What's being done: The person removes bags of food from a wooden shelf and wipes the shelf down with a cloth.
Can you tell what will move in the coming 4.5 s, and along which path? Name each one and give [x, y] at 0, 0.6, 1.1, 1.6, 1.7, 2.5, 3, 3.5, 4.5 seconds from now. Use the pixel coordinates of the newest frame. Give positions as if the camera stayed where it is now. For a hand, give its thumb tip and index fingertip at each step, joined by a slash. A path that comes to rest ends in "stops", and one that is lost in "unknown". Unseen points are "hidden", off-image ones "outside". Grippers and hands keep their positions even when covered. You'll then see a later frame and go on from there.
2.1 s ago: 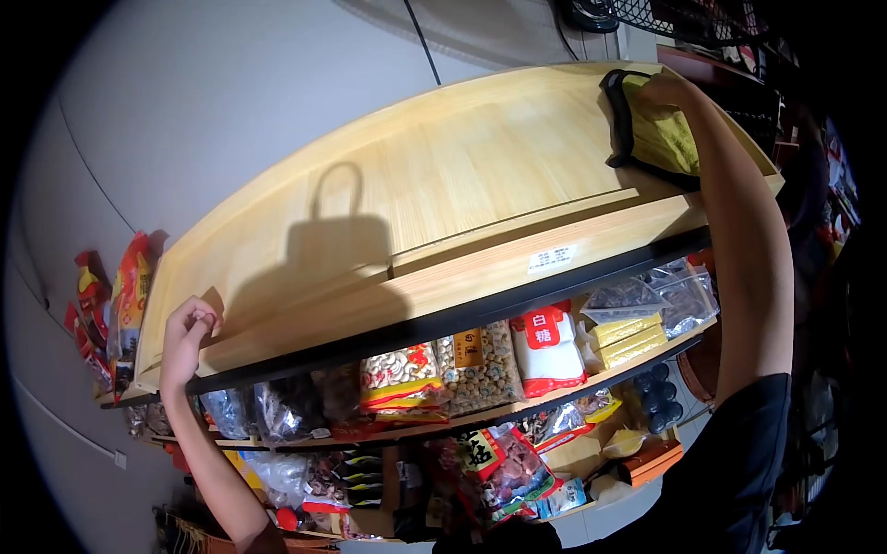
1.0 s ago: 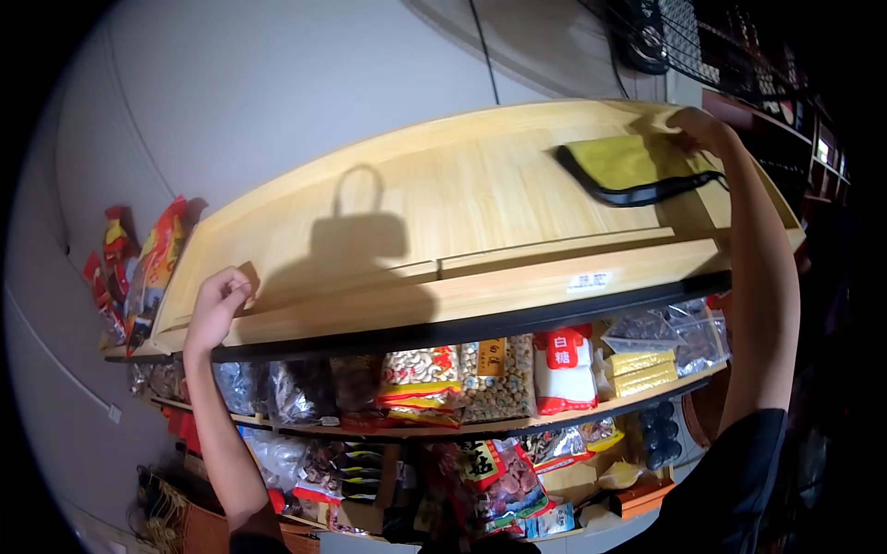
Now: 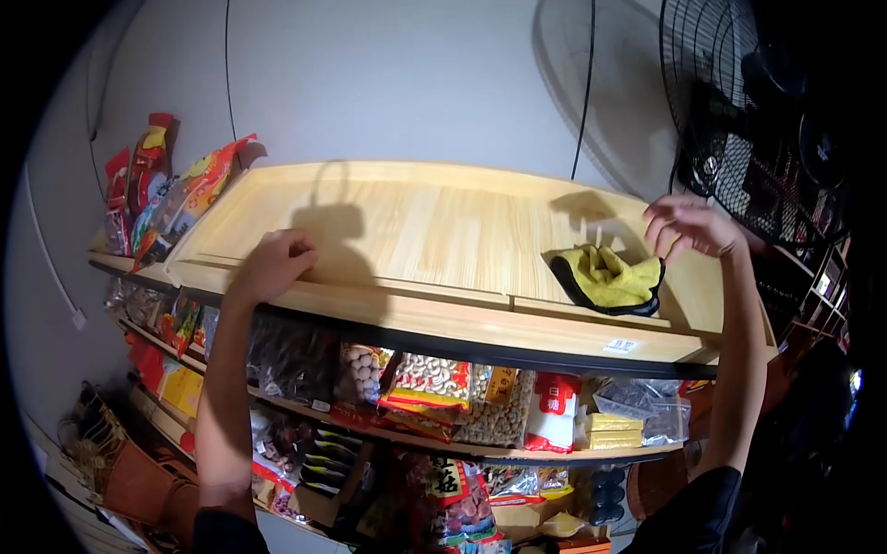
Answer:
yellow cloth with black trim: [610, 278] [628, 259] [444, 236] [482, 229] [561, 236] [485, 217] [542, 251] stops
left hand: [312, 255]/[307, 257] [310, 252]/[304, 256] [305, 258]/[306, 259] [299, 265]/[309, 260] [298, 264]/[309, 259] [218, 251]/[223, 253] [207, 259]/[215, 253] [210, 252]/[218, 251] [214, 256]/[218, 257]
right hand: [670, 211]/[646, 218] [613, 254]/[620, 240] [384, 218]/[392, 212] [457, 213]/[486, 220] [534, 220]/[567, 227] [452, 227]/[472, 214] [459, 270]/[468, 262] [609, 279]/[624, 262] [582, 276]/[587, 297]

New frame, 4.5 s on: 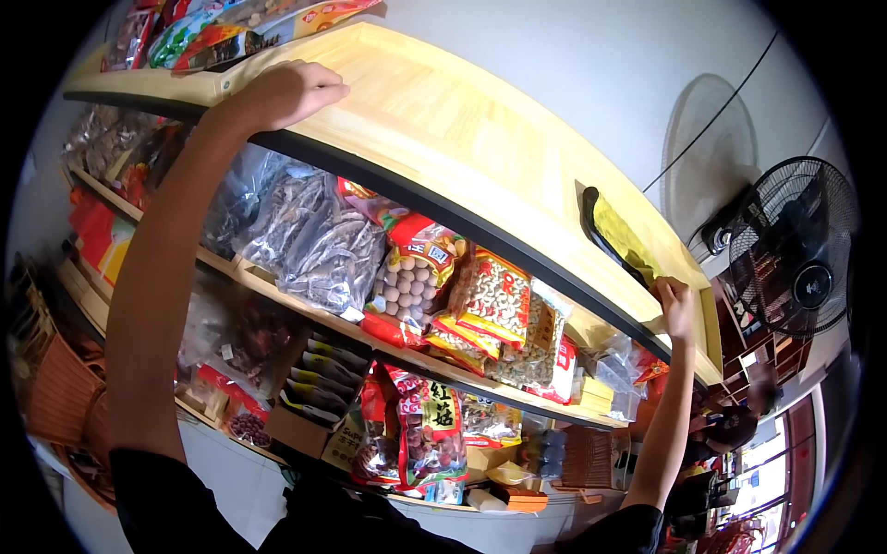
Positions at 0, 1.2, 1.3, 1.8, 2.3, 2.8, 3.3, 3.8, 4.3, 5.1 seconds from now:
left hand: [340, 89]/[326, 95] [499, 175]/[499, 159] [522, 189]/[517, 176] [524, 187]/[509, 182] [530, 182]/[499, 178] [518, 176]/[474, 175] [523, 165]/[488, 164] [508, 163]/[479, 161] [516, 169]/[490, 165] [521, 170]/[492, 169]
right hand: [662, 276]/[654, 290] [661, 277]/[659, 293] [660, 279]/[658, 291] [655, 287]/[653, 283] [653, 281]/[646, 285] [666, 290]/[654, 299] [668, 296]/[653, 299] [668, 298]/[654, 300] [663, 303]/[652, 300] [662, 297]/[654, 315]

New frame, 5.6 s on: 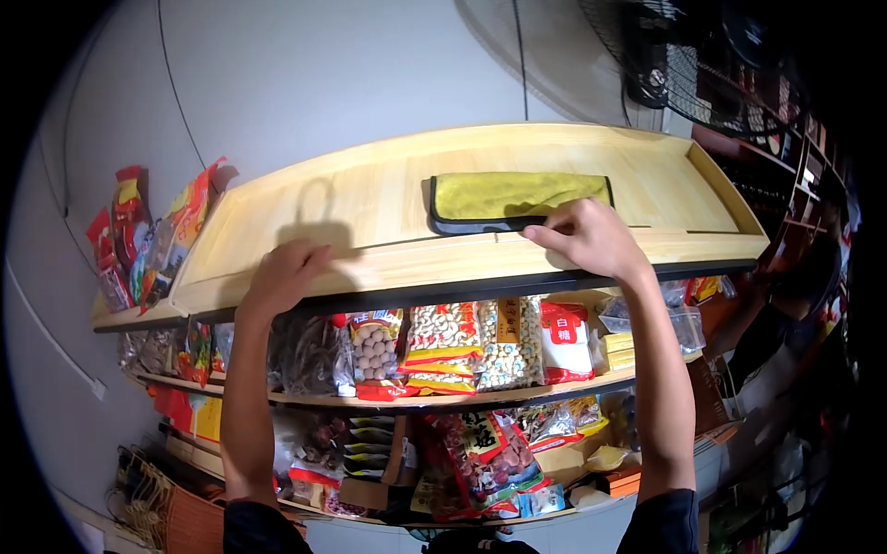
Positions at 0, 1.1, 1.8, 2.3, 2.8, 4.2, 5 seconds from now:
yellow cloth with black trim: [518, 199] [518, 199] [518, 199] [518, 199] [518, 199] [255, 246] [254, 246]
left hand: [323, 247]/[312, 255] [330, 254]/[318, 271] [325, 256]/[324, 266] [326, 254]/[318, 270] [329, 252]/[315, 273] [314, 261]/[314, 270] [311, 263]/[301, 239]
right hand: [530, 232]/[553, 241] [532, 230]/[560, 240] [496, 237]/[502, 235] [500, 234]/[504, 236] [499, 232]/[508, 241] [228, 270]/[235, 265] [193, 282]/[213, 274]

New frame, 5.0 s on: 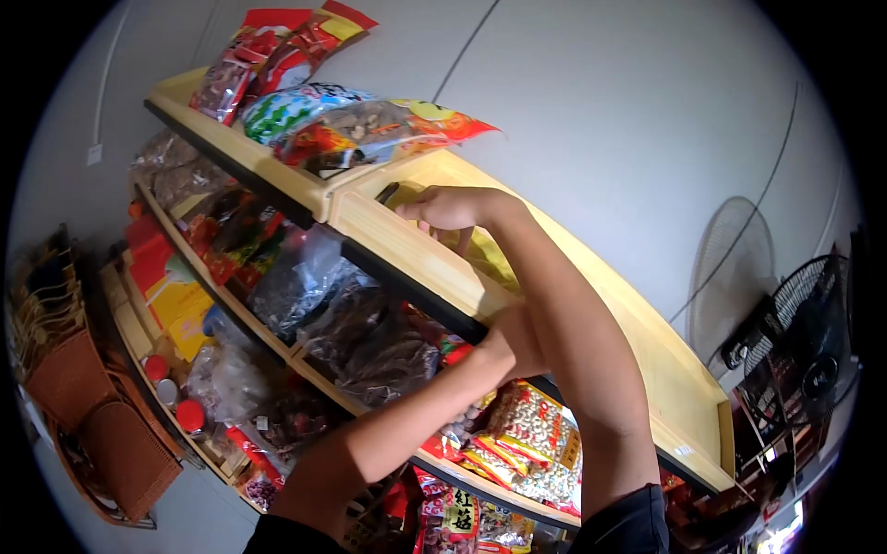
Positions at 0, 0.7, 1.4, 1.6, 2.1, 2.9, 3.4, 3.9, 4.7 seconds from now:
yellow cloth with black trim: [457, 235] [647, 378] [709, 444] [716, 448] [727, 460] [729, 462] [733, 464] [732, 459] [720, 445]
thin wooden strip: [603, 366] [603, 366] [603, 366] [603, 366] hidden hidden hidden [655, 401] [654, 396]
left hand: [573, 341]/[572, 310] [540, 331]/[550, 326] [614, 363]/[604, 359] [672, 420]/[672, 409] [676, 423]/[672, 417] [670, 419]/[666, 415] [671, 429]/[676, 418] [671, 421]/[660, 413] [653, 411]/[652, 398]
right hand: [400, 211]/[406, 221] [659, 389]/[646, 394] [719, 464]/[710, 455] [713, 455]/[704, 451] [711, 451]/[702, 448] [711, 452]/[704, 444] [715, 452]/[702, 451] [706, 450]/[700, 451] [676, 418]/[668, 415]

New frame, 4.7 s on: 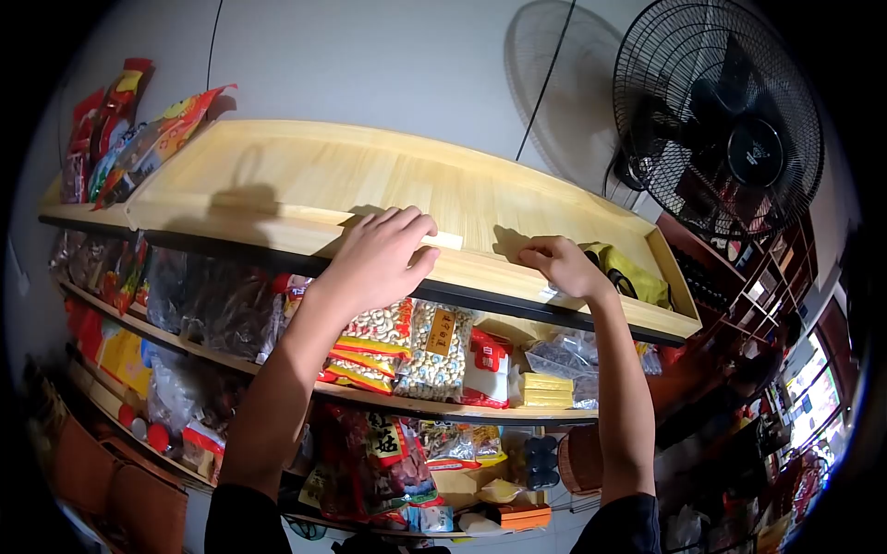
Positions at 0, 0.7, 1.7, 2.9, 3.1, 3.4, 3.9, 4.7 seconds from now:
yellow cloth with black trim: [626, 274] [626, 274] [626, 274] [608, 262] [508, 213] [330, 196] [495, 196] [630, 262]
thin wooden strip: [369, 226] [347, 232] [344, 227] [353, 227] stops
left hand: [429, 249]/[426, 235] [255, 193]/[248, 195] [278, 200]/[276, 208] [352, 211]/[348, 213] [352, 209]/[349, 208] [346, 196]/[337, 167] [341, 210]/[342, 205] [344, 192]/[335, 198]
right hand: [525, 254]/[522, 255] [532, 256]/[527, 253] [538, 251]/[538, 251] [548, 242]/[550, 222] [442, 200]/[442, 175] [350, 187]/[335, 176] [496, 207]/[500, 195] [618, 261]/[623, 256]

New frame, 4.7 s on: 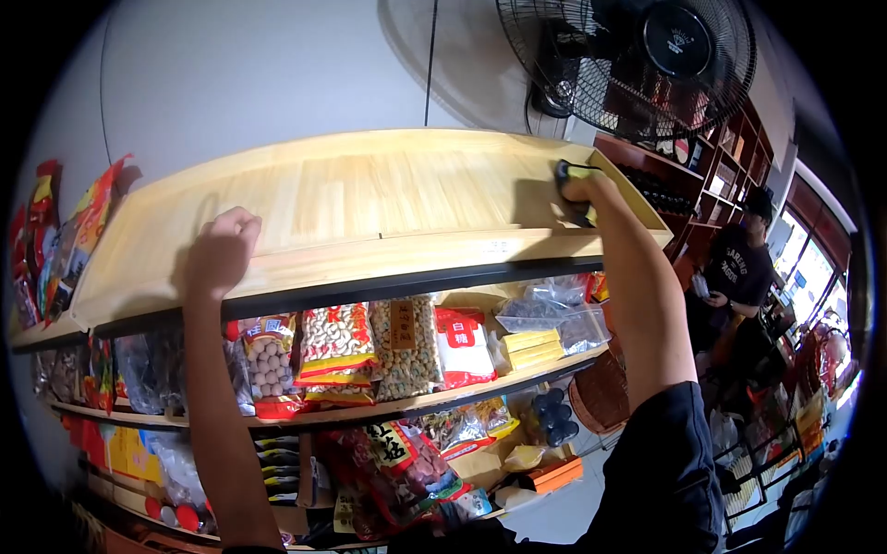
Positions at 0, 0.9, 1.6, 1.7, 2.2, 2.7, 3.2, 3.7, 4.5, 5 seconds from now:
yellow cloth with black trim: [577, 191] [308, 179] [608, 193] [607, 193] [540, 181] [547, 193] [539, 191] [537, 193] [517, 185] [477, 185]
left hand: [249, 221]/[244, 229] [244, 229]/[238, 227] [247, 224]/[242, 225] [246, 220]/[241, 228] [238, 217]/[239, 234] [243, 223]/[241, 244] [254, 228]/[256, 246] [250, 240]/[254, 246] [254, 245]/[255, 246] [188, 248]/[184, 265]
right hand: [563, 194]/[568, 188] [310, 206]/[309, 194] [594, 204]/[597, 198] [591, 204]/[594, 196] [521, 198]/[521, 193] [524, 193]/[523, 197] [512, 194]/[510, 192] [507, 194]/[504, 192] [508, 193]/[505, 191] [487, 195]/[492, 190]

